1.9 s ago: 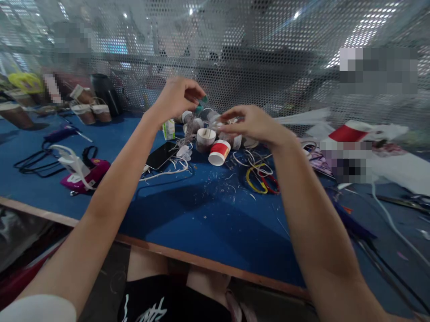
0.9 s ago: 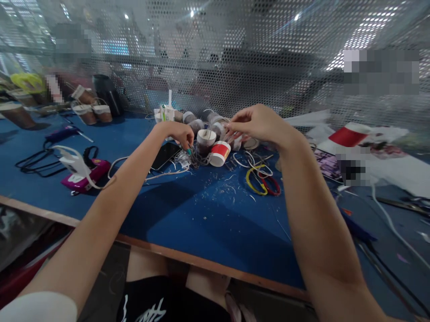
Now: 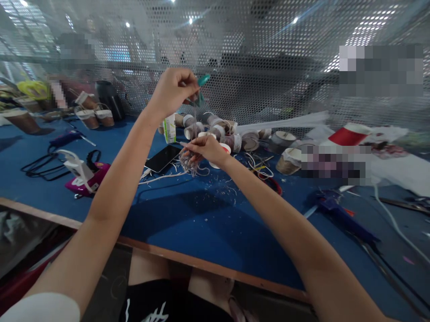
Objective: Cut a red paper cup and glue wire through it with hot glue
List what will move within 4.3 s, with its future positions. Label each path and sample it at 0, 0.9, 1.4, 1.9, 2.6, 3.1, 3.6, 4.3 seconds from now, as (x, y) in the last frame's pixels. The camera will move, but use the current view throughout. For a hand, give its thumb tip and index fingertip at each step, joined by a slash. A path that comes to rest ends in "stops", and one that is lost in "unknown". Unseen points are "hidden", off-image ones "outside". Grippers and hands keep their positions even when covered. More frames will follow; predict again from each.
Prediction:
tangled bundle of twine: (190, 159) (204, 152) (202, 155) (198, 157) (196, 158) (196, 156) (186, 132) hidden
left hand: (204, 83)/(198, 94) (195, 139)/(190, 140) (192, 123)/(186, 132) (192, 116)/(187, 127) (198, 119)/(192, 132) (178, 116)/(179, 117) (167, 96)/(168, 95) (207, 136)/(215, 143)
right hand: (182, 145)/(183, 151) (202, 133)/(201, 143) (197, 134)/(198, 145) (192, 138)/(195, 148) (186, 145)/(194, 150) (186, 137)/(194, 149) (179, 123)/(180, 120) unknown

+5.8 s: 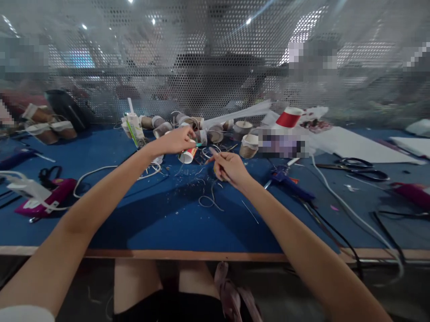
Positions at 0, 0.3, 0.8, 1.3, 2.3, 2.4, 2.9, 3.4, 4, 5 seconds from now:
red paper cup: (188, 155) (188, 155) (188, 155) (188, 151) (200, 179) (195, 188) (191, 181) (184, 178) (187, 183) (188, 183)
blue hot glue gun: (290, 185) (290, 185) (290, 185) (290, 185) (290, 185) (290, 185) (287, 178) (256, 144) (215, 170) hidden
left hand: (195, 147)/(195, 140) (191, 152)/(192, 154) (183, 149)/(185, 149) (181, 132)/(179, 140) (190, 177)/(195, 162) (183, 175)/(191, 169) (174, 162)/(183, 166) (181, 173)/(183, 167) (187, 189)/(186, 174) (185, 193)/(182, 173)
right hand: (211, 149)/(210, 163) (238, 140)/(237, 153) (254, 153)/(256, 154) (248, 151)/(265, 144) (272, 177)/(299, 174) (278, 189)/(303, 190) (297, 187)/(298, 186) (254, 150)/(252, 159) (216, 176)/(212, 178) unknown

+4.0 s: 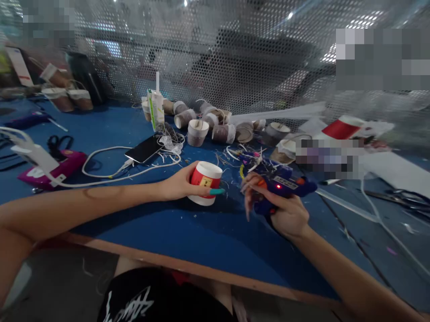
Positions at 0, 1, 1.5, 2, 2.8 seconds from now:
blue hot glue gun: (284, 183) hidden hidden (268, 205) (272, 205)

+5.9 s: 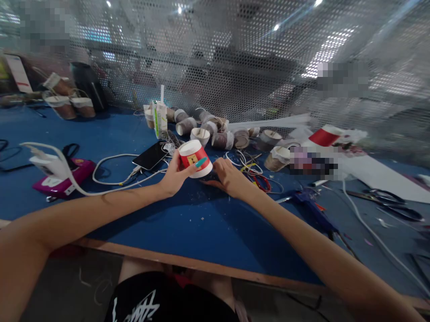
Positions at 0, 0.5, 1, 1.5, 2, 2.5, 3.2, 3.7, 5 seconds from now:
red paper cup: (196, 158) (199, 162) (211, 178) stops
short piece of twine: hidden (222, 166) (255, 146) (241, 157) (223, 179) (220, 188) (227, 192) (227, 178) (220, 191)
left hand: (200, 163)/(193, 144) (204, 167)/(199, 147) (207, 188)/(214, 164) (205, 188)/(216, 166) (210, 199)/(221, 165) (215, 210)/(210, 181) (206, 208)/(206, 215) (194, 160)/(188, 150) (213, 192)/(210, 192)
right hand: (204, 179)/(210, 172) (225, 169)/(227, 176) (258, 149)/(268, 155) (247, 167)/(262, 147) (228, 183)/(232, 153) (230, 191)/(225, 159) (236, 191)/(231, 167) (236, 175)/(235, 160) (220, 193)/(219, 204)

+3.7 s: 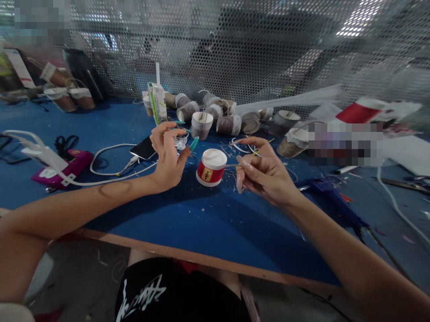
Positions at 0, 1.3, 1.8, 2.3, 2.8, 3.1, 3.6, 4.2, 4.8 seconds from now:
short piece of twine: (230, 165) (222, 180) (225, 161) (223, 158) (223, 159) (223, 159) (223, 160) (223, 162) (223, 164)
left hand: (192, 146)/(186, 136) (213, 181)/(211, 182) (207, 182)/(221, 150) (206, 183)/(226, 155) (206, 181)/(225, 155) (206, 179)/(226, 156) (206, 176)/(226, 157) (207, 179)/(225, 158) (206, 182)/(226, 158)
right hand: (241, 161)/(240, 144) (221, 182)/(221, 195) (228, 167)/(225, 180) (224, 167)/(222, 179) (223, 166)/(221, 177) (223, 166)/(221, 177) (224, 166)/(222, 180) stops

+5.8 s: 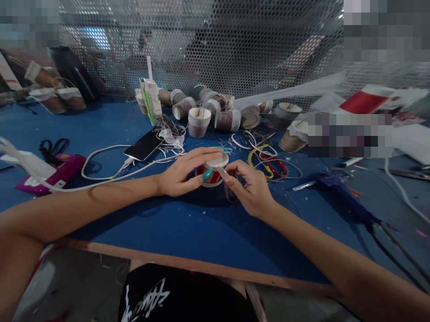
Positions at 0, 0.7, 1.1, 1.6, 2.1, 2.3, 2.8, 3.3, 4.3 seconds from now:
right hand: (221, 174)/(223, 178) (223, 176)/(229, 177) stops

